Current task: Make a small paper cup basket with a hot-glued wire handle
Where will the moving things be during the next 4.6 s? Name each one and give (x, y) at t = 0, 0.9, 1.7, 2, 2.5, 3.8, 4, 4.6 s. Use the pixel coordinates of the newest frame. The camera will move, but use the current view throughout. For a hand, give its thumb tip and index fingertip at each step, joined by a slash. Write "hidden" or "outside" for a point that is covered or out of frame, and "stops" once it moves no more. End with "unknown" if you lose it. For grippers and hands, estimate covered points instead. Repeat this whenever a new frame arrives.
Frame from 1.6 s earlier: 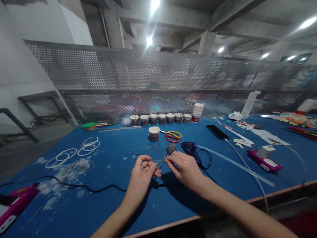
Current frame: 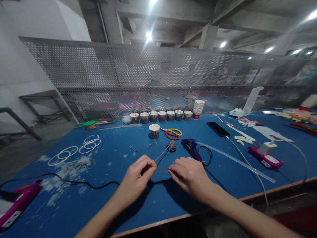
short thin wire: (158, 168) (158, 170) (156, 170) (157, 171) (155, 159) (156, 177) (157, 180) (155, 168)
gray-brown twine: (163, 155) (163, 155) (163, 155) (164, 157) (163, 154) (170, 149) (171, 149) (162, 153)
left hand: (155, 167)/(156, 174) (156, 166)/(156, 173) (155, 166)/(155, 174) (158, 167)/(156, 170) (151, 163)/(154, 160) (161, 167)/(155, 160) (162, 171)/(156, 164) (160, 158)/(156, 156)
right hand: (170, 170)/(171, 173) (170, 172)/(169, 176) (169, 171)/(169, 176) (170, 171)/(168, 179) (162, 160)/(159, 165) (153, 164)/(151, 161) (155, 168)/(154, 164) (163, 154)/(165, 153)

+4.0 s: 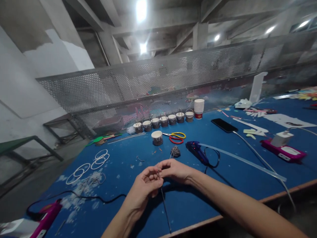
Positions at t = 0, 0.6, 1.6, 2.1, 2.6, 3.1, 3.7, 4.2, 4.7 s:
blue hot glue gun: (197, 149) (197, 149) (197, 149) (197, 149) (197, 149) (197, 149) (197, 149) (195, 147) (184, 158)
short thin wire: (162, 189) (159, 177) (162, 159) (165, 159) (165, 157) (162, 159) stops
gray-brown twine: (172, 155) (165, 160) (170, 154) (173, 154) (173, 154) (171, 161) (175, 161) (173, 164) (169, 166)
left hand: (165, 179)/(160, 172) (163, 165)/(159, 164) (164, 159)/(160, 163) (165, 158)/(165, 163) (167, 158)/(164, 163) (164, 160)/(162, 166) (166, 162)/(164, 167) (165, 162)/(163, 168) (166, 165)/(164, 171)
right hand: (158, 177)/(158, 173) (165, 161)/(167, 160) (172, 157)/(173, 158) (177, 155)/(176, 157) (177, 156)/(176, 159) (175, 164)/(172, 168) (179, 169)/(177, 170) (193, 151)/(195, 153) (182, 164)/(185, 171)

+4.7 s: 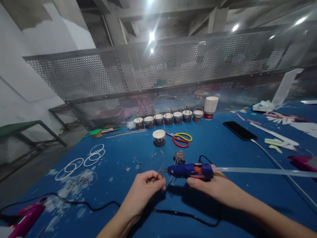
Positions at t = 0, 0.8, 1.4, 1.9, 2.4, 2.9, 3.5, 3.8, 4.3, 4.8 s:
blue hot glue gun: (192, 171) (191, 175) (188, 172) (189, 175) (188, 175) (187, 176) (196, 162) (209, 148) (207, 150) (209, 154)
gray-brown twine: (171, 180) (170, 181) (170, 180) (170, 182) (169, 182) (169, 183) (172, 177) (173, 173) (173, 174) (175, 177)
left hand: (168, 179)/(164, 186) (168, 177)/(164, 184) (168, 176)/(164, 182) (168, 176)/(163, 182) (167, 175)/(162, 181) (167, 174)/(162, 180) (165, 173)/(161, 179) (165, 173)/(161, 178) (166, 175)/(162, 181) (171, 182)/(167, 187)
right hand: (189, 180)/(192, 189) (187, 181)/(188, 189) (185, 179)/(187, 188) (186, 182)/(187, 188) (184, 182)/(188, 189) (184, 182)/(187, 189) (191, 167)/(193, 179) (204, 150)/(202, 156) (203, 152)/(200, 150) (180, 187)/(179, 184)

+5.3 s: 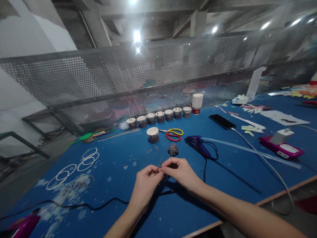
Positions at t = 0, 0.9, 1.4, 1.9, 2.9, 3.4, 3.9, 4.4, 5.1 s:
left hand: (165, 172)/(160, 177) (161, 166)/(155, 170) (161, 165)/(153, 170) (160, 164)/(156, 172) (161, 164)/(158, 174) (162, 166)/(154, 172) (162, 165)/(159, 176) (162, 166)/(155, 174) (164, 167)/(160, 170)
right hand: (162, 170)/(163, 171) (169, 162)/(169, 160) (169, 163)/(171, 164) (170, 160)/(172, 162) (170, 159)/(172, 162) (171, 158)/(172, 162) stops

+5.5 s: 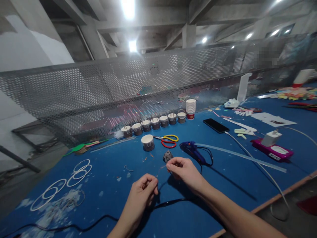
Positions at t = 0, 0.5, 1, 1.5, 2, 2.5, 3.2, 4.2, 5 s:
blue hot glue gun: (192, 149) (192, 149) (192, 149) (192, 149) (192, 149) (192, 149) (191, 148) (183, 168) (181, 167)
gray-brown twine: (165, 166) (165, 166) (165, 166) (165, 166) (166, 166) (171, 169) (176, 178) (171, 185) (172, 185)
left hand: (158, 176)/(156, 190) (158, 177)/(154, 184) (157, 176)/(157, 186) (158, 177)/(155, 184) (156, 175)/(156, 183) (159, 178)/(158, 184) (158, 175)/(159, 181) (157, 173)/(158, 180) (156, 174)/(155, 181)
right hand: (166, 165)/(168, 169) (165, 165)/(167, 170) (165, 165)/(167, 170) (166, 166)/(167, 169) (165, 167)/(167, 171) (169, 187)/(169, 193) (189, 153)/(187, 152) (180, 175)/(179, 179) (179, 174)/(176, 181)

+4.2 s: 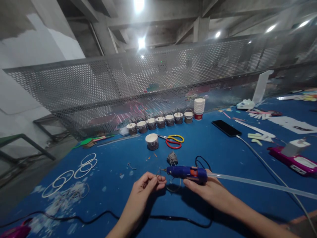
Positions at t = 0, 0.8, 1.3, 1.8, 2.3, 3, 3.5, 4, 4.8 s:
blue hot glue gun: (188, 173) (186, 171) (187, 172) (186, 174) (186, 173) (185, 175) (191, 170) (204, 152) (206, 159)
short thin wire: (160, 174) (157, 172) (159, 172) (158, 171) (157, 171) (157, 171) (157, 170) (154, 169) (162, 179)
gray-brown twine: (174, 190) (175, 190) (175, 190) (175, 190) (175, 189) (175, 190) (178, 186) (178, 180) (170, 171)
left hand: (160, 175)/(160, 182) (159, 176)/(158, 183) (159, 175)/(159, 184) (157, 175)/(158, 183) (157, 176)/(158, 183) (158, 175)/(157, 183) (157, 175)/(157, 182) (156, 173)/(156, 180) (164, 183)/(166, 190)
right hand: (185, 180)/(183, 183) (183, 178)/(180, 185) (183, 178)/(182, 186) (183, 180)/(181, 186) (182, 180)/(182, 188) (182, 181)/(180, 186) (186, 177)/(191, 189) (201, 153)/(200, 156) (163, 181)/(164, 183)

